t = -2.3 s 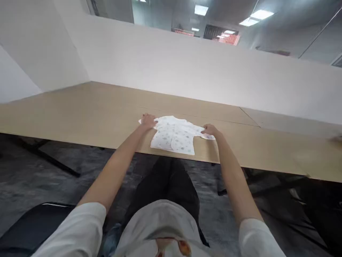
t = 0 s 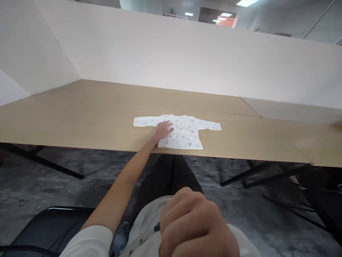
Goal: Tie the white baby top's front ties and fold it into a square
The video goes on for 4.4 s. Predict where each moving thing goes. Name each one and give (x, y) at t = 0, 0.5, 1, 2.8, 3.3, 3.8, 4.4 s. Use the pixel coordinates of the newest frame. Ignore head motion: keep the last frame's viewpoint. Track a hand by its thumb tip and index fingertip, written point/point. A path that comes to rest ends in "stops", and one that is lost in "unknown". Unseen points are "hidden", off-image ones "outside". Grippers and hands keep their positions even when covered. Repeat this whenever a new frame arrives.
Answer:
left hand: (173, 128)/(173, 124) (173, 128)/(173, 124) (173, 128)/(173, 124) (173, 128)/(173, 124) (173, 128)/(173, 125) (175, 124)/(175, 124) (177, 122)/(178, 122)

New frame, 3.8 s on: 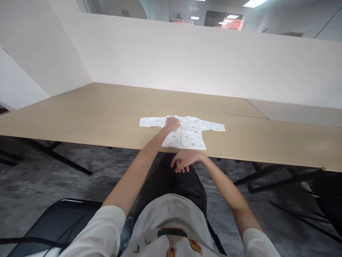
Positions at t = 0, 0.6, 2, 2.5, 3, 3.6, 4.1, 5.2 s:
left hand: (179, 125)/(179, 125) (181, 123)/(181, 123) (184, 126)/(183, 127) (181, 128)/(182, 128) (182, 128)/(182, 128) (182, 127)/(184, 128) (183, 133)/(182, 134) (182, 133)/(181, 134)
right hand: (176, 172)/(171, 168) (185, 122)/(182, 120) (188, 119)/(189, 117) (185, 128)/(182, 127) (185, 128)/(184, 125) (188, 125)/(189, 122) (187, 125)/(188, 122) (184, 135)/(184, 129)

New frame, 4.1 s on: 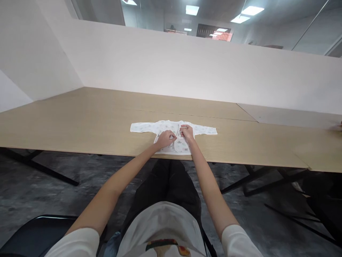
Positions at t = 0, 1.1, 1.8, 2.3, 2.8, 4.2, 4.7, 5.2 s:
left hand: (176, 138)/(175, 139) (175, 137)/(174, 139) (175, 137)/(176, 139) (174, 134)/(175, 138) (171, 127)/(172, 126) (175, 125)/(176, 125) stops
right hand: (180, 130)/(181, 126) (176, 140)/(177, 134) (176, 139)/(176, 135) (181, 136)/(180, 132) (175, 131)/(176, 130) (180, 126)/(177, 126) (177, 126)/(177, 127) (176, 126)/(177, 127)

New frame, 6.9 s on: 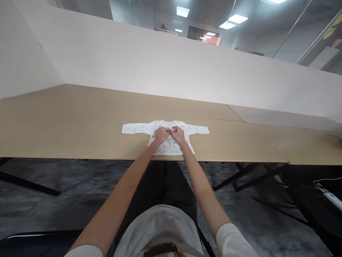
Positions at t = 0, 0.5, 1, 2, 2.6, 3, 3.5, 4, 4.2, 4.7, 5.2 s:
left hand: (169, 132)/(171, 131) (170, 131)/(171, 131) (169, 131)/(171, 130) (168, 131)/(171, 130) (168, 135)/(169, 134) (169, 140)/(172, 140) (171, 140)/(172, 139) (171, 138)/(172, 138) (171, 138)/(171, 138) (172, 138)/(172, 136) (169, 140)/(172, 139)
right hand: (172, 133)/(171, 129) (173, 132)/(172, 127) (174, 130)/(173, 127) (172, 132)/(172, 130) (172, 134)/(169, 135) (172, 140)/(172, 137) (175, 139)/(174, 135) unknown

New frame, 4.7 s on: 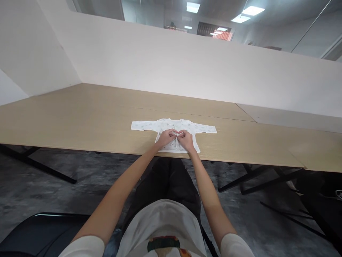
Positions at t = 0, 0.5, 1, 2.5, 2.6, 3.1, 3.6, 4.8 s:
white patterned baby top: (176, 136) (176, 136) (175, 136) (178, 127) (179, 115) (179, 133) stops
left hand: (178, 135)/(178, 133) (175, 137)/(178, 137) (175, 138)/(177, 135) (154, 112)/(154, 111) (154, 99)/(153, 98) (148, 134)/(149, 132) (140, 135)/(146, 133) (137, 134)/(137, 128)
right hand: (180, 137)/(178, 134) (179, 137)/(178, 136) (179, 138)/(177, 139) (198, 113)/(202, 113) (204, 103)/(208, 103) (207, 141)/(205, 141) (223, 145)/(217, 140) (180, 134)/(177, 130)

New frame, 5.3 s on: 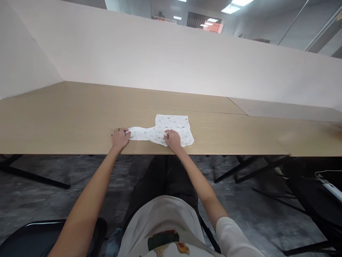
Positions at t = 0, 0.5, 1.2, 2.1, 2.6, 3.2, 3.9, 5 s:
white patterned baby top: (172, 131) (173, 131) (173, 131) (173, 131) (173, 130) (173, 138) (172, 125) (172, 129)
left hand: (130, 132)/(128, 132) (146, 119)/(146, 116) (178, 140)/(184, 138) (167, 140)/(171, 137) (156, 140)/(158, 141) (155, 154)/(157, 153) (155, 117)/(156, 117) (157, 124)/(157, 122)
right hand: (166, 135)/(164, 132) (153, 184)/(149, 184) (157, 185)/(153, 185) (174, 174)/(168, 173) (194, 144)/(188, 144) (195, 149)/(191, 148) (189, 119)/(188, 118) (188, 124)/(187, 124)

